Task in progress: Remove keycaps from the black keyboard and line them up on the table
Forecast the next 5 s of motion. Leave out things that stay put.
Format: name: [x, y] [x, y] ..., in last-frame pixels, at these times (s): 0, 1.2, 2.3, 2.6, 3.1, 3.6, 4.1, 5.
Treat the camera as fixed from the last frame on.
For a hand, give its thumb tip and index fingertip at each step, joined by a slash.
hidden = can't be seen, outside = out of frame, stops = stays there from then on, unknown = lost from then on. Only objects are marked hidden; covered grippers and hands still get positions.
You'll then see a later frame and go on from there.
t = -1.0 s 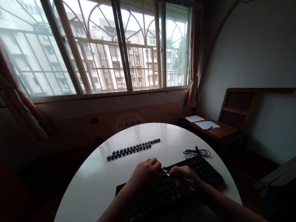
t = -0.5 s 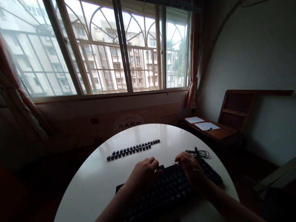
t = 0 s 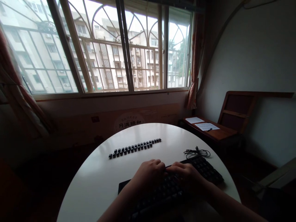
metal keycap puller: [182, 173] hidden hidden hidden hidden hidden [167, 128] [192, 158]
wide black keycap: [167, 167] [157, 149] [156, 145] stops
left hand: [165, 174]/[162, 173] [153, 171]/[148, 176] [154, 171]/[149, 177] [154, 171]/[150, 177] [153, 171]/[149, 177] [153, 171]/[149, 177] [152, 171]/[149, 176] [155, 169]/[149, 175]
right hand: [174, 176]/[167, 172] [159, 148]/[157, 148] [157, 144]/[156, 145] [157, 144]/[155, 143] [156, 145]/[155, 144] [156, 144]/[155, 144] [169, 119]/[163, 127] [190, 153]/[189, 159]

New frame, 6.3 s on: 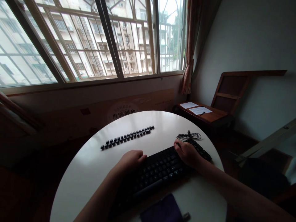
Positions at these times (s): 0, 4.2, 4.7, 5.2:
metal keycap puller: [183, 147] [167, 137] [167, 128] [168, 127]
small black keycap: hidden [139, 136] [136, 127] [135, 123]
left hand: [146, 156]/[141, 162] [118, 128]/[125, 130] [137, 122]/[142, 131] [137, 122]/[139, 134]
right hand: [176, 144]/[175, 148] [153, 141]/[158, 146] [151, 129]/[151, 137] [151, 128]/[151, 137]

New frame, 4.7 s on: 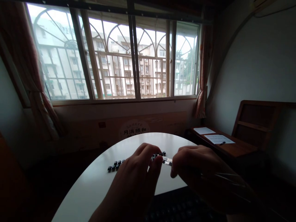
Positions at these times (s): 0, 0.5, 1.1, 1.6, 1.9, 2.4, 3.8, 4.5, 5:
metal keycap puller: [194, 170] [197, 170] [207, 170] [191, 166] hidden hidden hidden hidden hidden
small black keycap: [159, 159] [159, 156] [159, 155] [163, 158] [166, 155] [166, 150] [165, 156] stops
left hand: [160, 154]/[163, 164] [161, 156]/[161, 168] [162, 155]/[155, 172] [168, 159]/[163, 173] [167, 158]/[168, 159] [166, 205]/[160, 221] [178, 191]/[173, 194] stops
right hand: [176, 167]/[175, 177] [177, 166]/[177, 178] [181, 156]/[167, 155] [168, 169]/[162, 161] [169, 161]/[165, 155] [167, 154]/[165, 153] [166, 159]/[164, 158] stops

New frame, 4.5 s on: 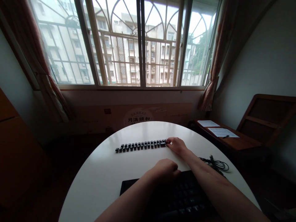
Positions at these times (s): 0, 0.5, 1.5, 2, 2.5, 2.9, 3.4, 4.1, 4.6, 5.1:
metal keycap puller: hidden hidden hidden [215, 166] [216, 166] [214, 166] [212, 166] [209, 169] [210, 171] [217, 170]
right hand: [168, 145]/[167, 143] [168, 144]/[167, 142] [180, 135]/[177, 142] [211, 161]/[204, 163] [213, 160]/[209, 166] [209, 160]/[206, 166] [207, 161]/[204, 165] [205, 166]/[204, 172] [205, 167]/[205, 175] [215, 159]/[213, 167]

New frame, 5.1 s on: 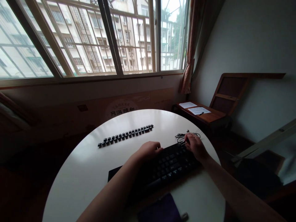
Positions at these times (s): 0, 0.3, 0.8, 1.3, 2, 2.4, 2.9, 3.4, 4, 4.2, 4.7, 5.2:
metal keycap puller: [190, 142] [188, 142] [181, 152] [177, 152] [177, 151] [182, 146] [181, 146] [182, 146] [182, 146] [187, 148] [182, 149] [176, 139]
small black keycap: [184, 145] [176, 140] [166, 145] [163, 144] [163, 145] [159, 144] [161, 143] [161, 144] [162, 144] stops
left hand: [162, 150]/[160, 152] [163, 148]/[161, 150] [166, 149]/[163, 147] [165, 149]/[164, 148] [163, 147]/[163, 147] [160, 145]/[159, 146] [162, 146]/[160, 148] [163, 146]/[162, 148] [163, 147]/[163, 148] [164, 147]/[164, 148] [163, 150]/[164, 150] [164, 150]/[166, 148]
right hand: [188, 133]/[187, 140] [184, 138]/[182, 143] [175, 152]/[173, 155] [176, 154]/[170, 152] [176, 152]/[171, 149] [179, 147]/[174, 145] [179, 147]/[176, 142] [179, 144]/[174, 146] [180, 143]/[175, 147] [183, 145]/[176, 145] [178, 146]/[171, 145] [171, 141]/[165, 139]

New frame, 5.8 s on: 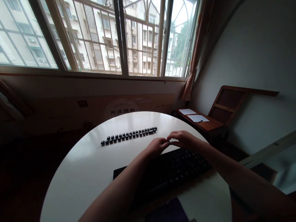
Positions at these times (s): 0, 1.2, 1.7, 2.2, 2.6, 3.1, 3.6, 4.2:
small black keycap: [168, 140] [158, 130] stops
left hand: [170, 143]/[169, 146] [168, 153]/[168, 154] stops
right hand: [171, 143]/[167, 142] [160, 132]/[158, 131] [159, 131]/[157, 130] [158, 131]/[156, 130] [158, 132]/[156, 130] [158, 132]/[156, 130] [163, 116]/[161, 121] [191, 136]/[188, 139]

